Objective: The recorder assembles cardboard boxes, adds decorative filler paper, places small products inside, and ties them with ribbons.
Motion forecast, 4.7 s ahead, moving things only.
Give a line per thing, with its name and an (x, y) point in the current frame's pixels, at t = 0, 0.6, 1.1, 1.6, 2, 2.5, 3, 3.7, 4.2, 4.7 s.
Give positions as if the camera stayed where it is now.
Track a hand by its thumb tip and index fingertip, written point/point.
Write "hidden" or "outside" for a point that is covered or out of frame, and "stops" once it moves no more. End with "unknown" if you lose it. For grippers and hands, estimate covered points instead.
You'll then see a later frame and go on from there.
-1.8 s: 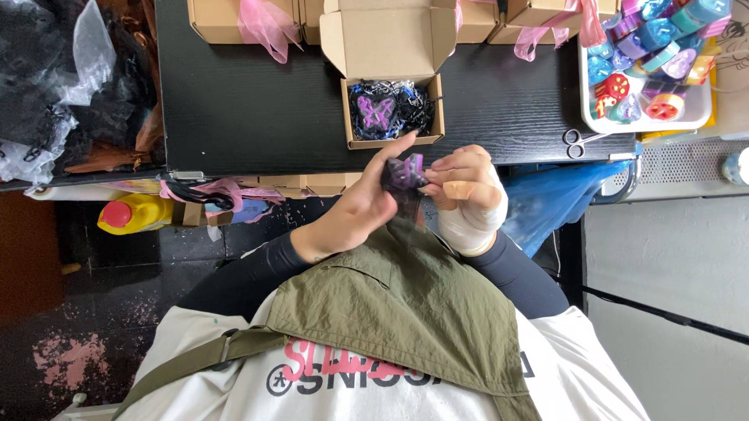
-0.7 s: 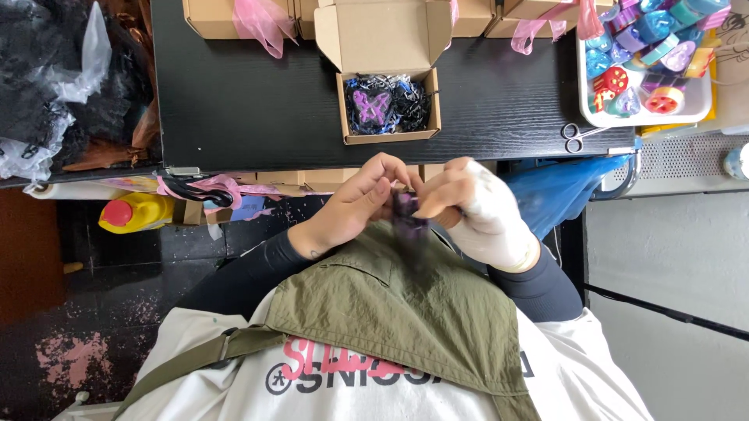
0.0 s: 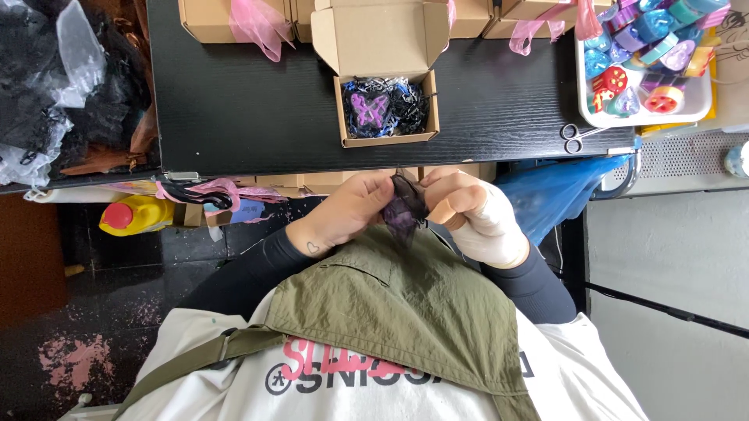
small brown cardboard box: (385, 99) (385, 99) (385, 99) (385, 99) (385, 99) (375, 111) (383, 107) (382, 108) (376, 105) (388, 125)
black mesh pouch with purple star: (404, 210) (379, 196) (369, 204) (412, 171) (412, 128) (400, 129) (412, 134) (408, 132) (396, 125) (413, 145)
left hand: (389, 183)/(419, 193) (372, 160)/(379, 148) (328, 140)/(341, 141) (362, 142)/(357, 126) (366, 156)/(363, 151) (369, 160)/(360, 143) (399, 132)/(407, 112) (399, 135)/(407, 110) (359, 138)/(319, 72) (388, 190)/(310, 100)
right hand: (427, 214)/(444, 211) (395, 203)/(426, 165) (414, 231)/(444, 198) (415, 166)/(445, 125) (421, 113)/(433, 77) (403, 113)/(427, 81) (420, 163)/(429, 149) (414, 162)/(424, 153) (453, 122)/(484, 85) (425, 164)/(484, 89)

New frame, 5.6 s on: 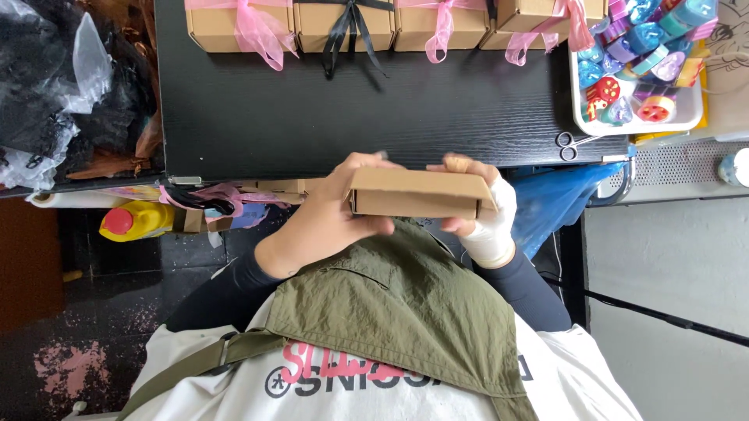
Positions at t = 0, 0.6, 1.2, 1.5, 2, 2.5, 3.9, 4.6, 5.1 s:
small brown cardboard box: (419, 193) (414, 182) (409, 187) (399, 192) (388, 148) (384, 104) stops
black ribbon: hidden hidden hidden hidden hidden (202, 202) (308, 215) (353, 190) (381, 184)
left hand: (396, 229)/(388, 166) (391, 214)/(355, 110) (385, 212)/(346, 113) (373, 206)/(364, 161) (377, 181)/(382, 150) (192, 179)/(179, 188) (311, 264)/(294, 259) (319, 200)/(317, 193) (320, 214)/(317, 181)
right hand: (439, 236)/(446, 166) (428, 204)/(494, 115) (415, 218)/(495, 120) (418, 220)/(448, 146) (418, 172)/(400, 158) (382, 169)/(393, 109) (350, 263)/(313, 213) (390, 181)/(387, 136) (470, 185)/(467, 138)

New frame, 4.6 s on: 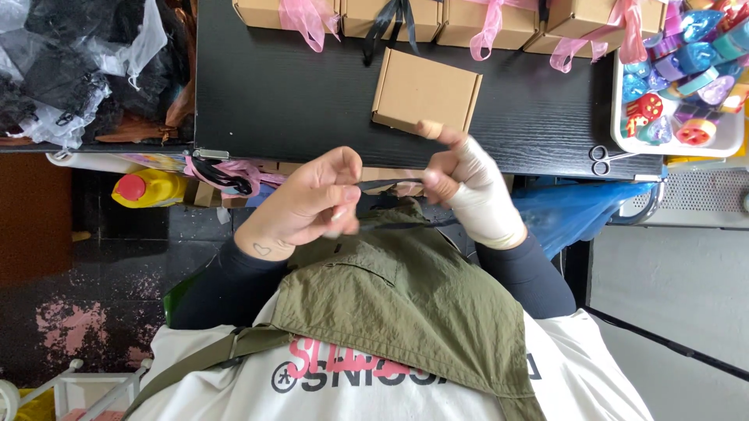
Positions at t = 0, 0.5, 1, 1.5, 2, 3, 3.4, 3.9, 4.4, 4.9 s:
small brown cardboard box: (427, 95) (427, 95) (427, 95) (423, 94) (392, 142) (346, 153) (390, 148) (403, 149) (406, 147) (409, 145)
black ribbon: (386, 182) (412, 179) (373, 192) (383, 181) (411, 188) (463, 200) (455, 153) (450, 151) (447, 145) (445, 140)
left hand: (355, 189)/(353, 182) (351, 203)/(350, 170) (310, 178)/(323, 175) (340, 178)/(356, 174) (366, 142)/(375, 142) (324, 130)/(336, 104) (385, 136)/(357, 94) (365, 110)/(373, 70) (463, 156)/(505, 128) (414, 208)/(440, 100)
right hand: (423, 177)/(423, 131) (500, 188)/(503, 141) (510, 172)/(511, 132) (421, 139)/(473, 61) (404, 224)/(456, 160) (478, 161)/(483, 120) (490, 142)/(496, 121) (456, 146)/(458, 121) (407, 132)/(411, 115) (496, 124)/(466, 119)

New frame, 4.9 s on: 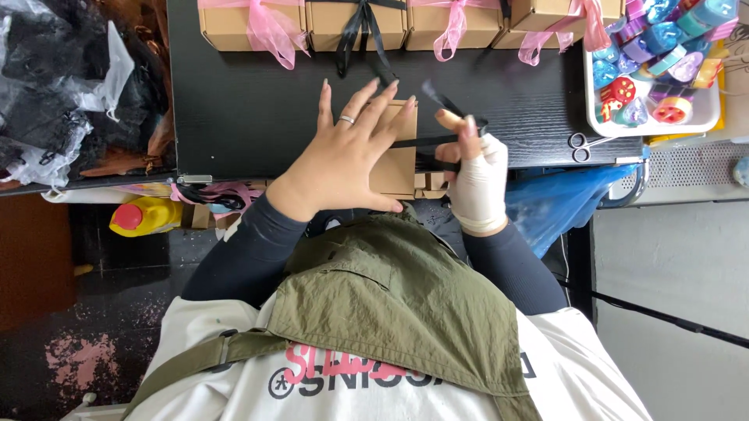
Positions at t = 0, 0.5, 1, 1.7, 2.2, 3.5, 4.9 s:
small brown cardboard box: (386, 150) (386, 156) (383, 154) (389, 135) (392, 148) (432, 161) (494, 167)
black ribbon: (421, 141) (460, 151) (484, 160) (464, 156) (383, 178) (424, 157) (460, 169)
left hand: (398, 211)/(411, 103) (398, 213)/(432, 144) (396, 211)/(424, 150) (425, 155)/(408, 98) (393, 155)/(431, 118) (404, 152)/(408, 121) (382, 195)/(387, 205)
right hand: (469, 122)/(441, 118) (530, 119)/(509, 123) (575, 143)/(576, 110) (347, 189)/(335, 168) (397, 148)/(402, 133) (472, 172)/(499, 155) (508, 179)/(475, 165)

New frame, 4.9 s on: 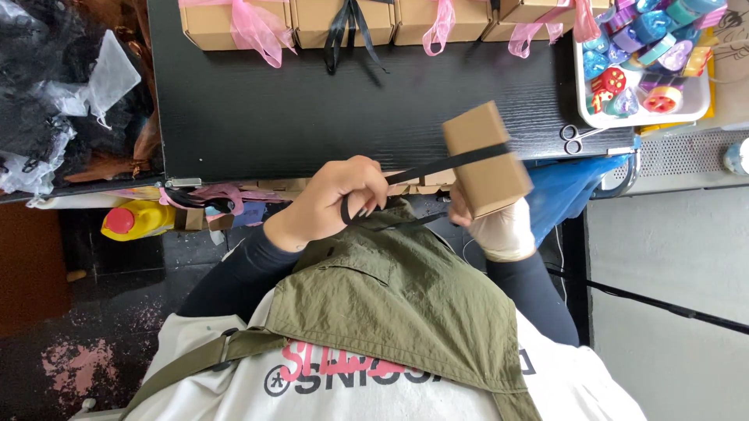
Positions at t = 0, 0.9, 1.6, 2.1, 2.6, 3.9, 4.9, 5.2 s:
small brown cardboard box: (486, 160) (467, 131) (379, 138) (373, 134) (378, 135) stops
black ribbon: (451, 163) (461, 126) (377, 147) (369, 133) (377, 127) (380, 127) (371, 112) (379, 120)
left hand: (372, 190)/(377, 201) (380, 169)/(387, 163) (365, 145)/(333, 105) (361, 136)/(326, 110) (380, 137)/(346, 114) (399, 181)/(399, 160) (279, 66)/(281, 57) (381, 133)/(369, 116)
right hand: (499, 172)/(467, 158) (503, 148)/(492, 132) (425, 145)/(456, 104) (419, 120)/(429, 87) (422, 115)/(429, 90) (420, 109)/(425, 90) (425, 110)/(426, 97) (427, 113)/(426, 99)

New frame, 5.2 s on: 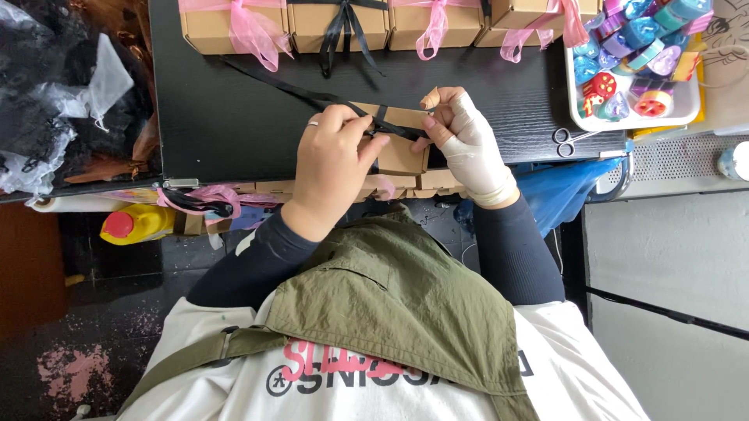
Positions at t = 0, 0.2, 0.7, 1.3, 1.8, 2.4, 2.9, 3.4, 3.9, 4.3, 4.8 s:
small brown cardboard box: (382, 138) (381, 138) (391, 149) (384, 165) (388, 145) (384, 136) (385, 137) (395, 133) (382, 123) (382, 123) (387, 140)
black ribbon: (378, 124) (378, 125) (390, 132) (379, 151) (393, 124) (389, 121) (393, 125) (393, 124) (383, 118) (385, 126) (388, 145)
left hand: (380, 136)/(369, 120) (378, 138)/(366, 124) (381, 141)/(371, 140) (369, 160)/(369, 144) (392, 134)/(383, 133) (389, 126)/(378, 129) (390, 127)/(377, 131) (411, 152)/(378, 121) (373, 132)/(334, 79) (365, 148)/(343, 156) (340, 150)/(325, 156)
right hand: (426, 117)/(425, 103) (427, 118)/(424, 102) (433, 67)/(446, 45) (385, 182)/(393, 166) (391, 153)/(404, 124) (406, 138)/(415, 120) (400, 147)/(417, 120) (473, 169)/(461, 155) (414, 168)/(431, 133) (411, 134)/(427, 100) (427, 141)/(427, 126)

